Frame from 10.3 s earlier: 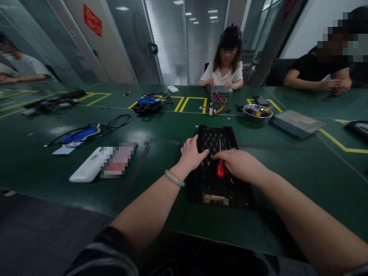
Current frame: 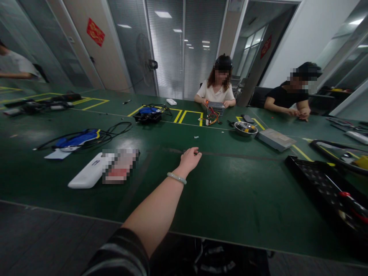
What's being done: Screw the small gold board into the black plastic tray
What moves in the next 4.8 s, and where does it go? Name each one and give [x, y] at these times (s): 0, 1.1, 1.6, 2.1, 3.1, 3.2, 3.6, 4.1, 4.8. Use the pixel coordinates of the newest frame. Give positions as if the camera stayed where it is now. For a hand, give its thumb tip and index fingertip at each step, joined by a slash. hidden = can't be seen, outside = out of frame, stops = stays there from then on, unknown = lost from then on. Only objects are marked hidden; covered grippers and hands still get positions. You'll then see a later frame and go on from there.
black plastic tray: [329, 196] hidden [288, 187] [225, 170] [219, 170] [219, 169] stops

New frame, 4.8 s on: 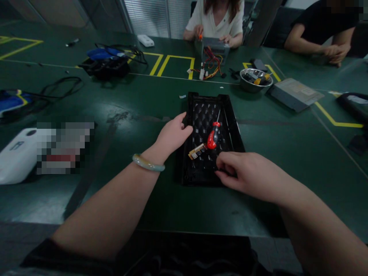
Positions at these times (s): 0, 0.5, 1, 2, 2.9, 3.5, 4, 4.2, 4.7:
small gold circuit board: [197, 152] [204, 152] [208, 151] [212, 164] [207, 180] [207, 181] [206, 180] [206, 181] [210, 181]
left hand: [190, 128]/[190, 114] [204, 154]/[199, 148] [201, 147]/[194, 149] [212, 163]/[209, 164] [192, 126]/[190, 112] stops
right hand: [223, 171]/[224, 169] [227, 154]/[227, 153] [224, 156]/[228, 154] [217, 165]/[217, 165] [218, 176]/[218, 177] [218, 177]/[219, 179] [218, 178]/[219, 179] [217, 178]/[219, 179] [227, 138]/[211, 124]

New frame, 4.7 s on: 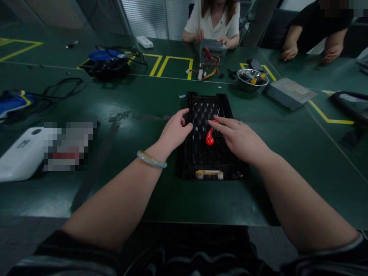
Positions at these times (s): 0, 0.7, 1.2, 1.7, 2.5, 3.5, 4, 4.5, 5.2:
red and black screwdriver: [213, 128] [266, 109] [246, 119] [247, 117] [253, 116] [257, 113] stops
left hand: [191, 125]/[189, 110] [205, 132]/[206, 131] [213, 141]/[215, 139] [218, 139]/[218, 138] [198, 162]/[203, 160] [198, 166]/[202, 168] [197, 168]/[200, 171] [194, 167]/[196, 170] [194, 168]/[196, 170]
right hand: [225, 134]/[209, 122] [254, 113]/[268, 101] [242, 120]/[247, 112] [245, 119]/[249, 111] [244, 119]/[252, 110] [249, 118]/[257, 109] [250, 118]/[258, 109] [249, 117]/[255, 110] [247, 116]/[255, 109]

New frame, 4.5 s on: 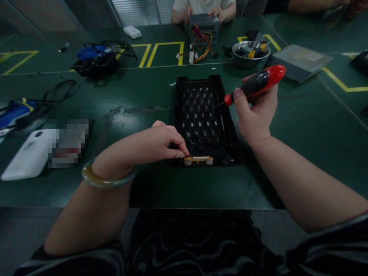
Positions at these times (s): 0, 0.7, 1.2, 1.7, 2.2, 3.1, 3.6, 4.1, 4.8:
red and black screwdriver: [251, 87] [250, 88] [267, 104] [234, 135] [228, 129] [231, 132] [228, 125] [228, 122] [228, 119]
left hand: [184, 154]/[187, 157] [184, 155]/[187, 157] [183, 153]/[182, 155] stops
right hand: [236, 92]/[245, 83] [235, 92]/[246, 82] [267, 102]/[263, 79] [208, 149]/[215, 132] [208, 142]/[215, 122] [211, 143]/[220, 121] [206, 149]/[213, 116] unknown

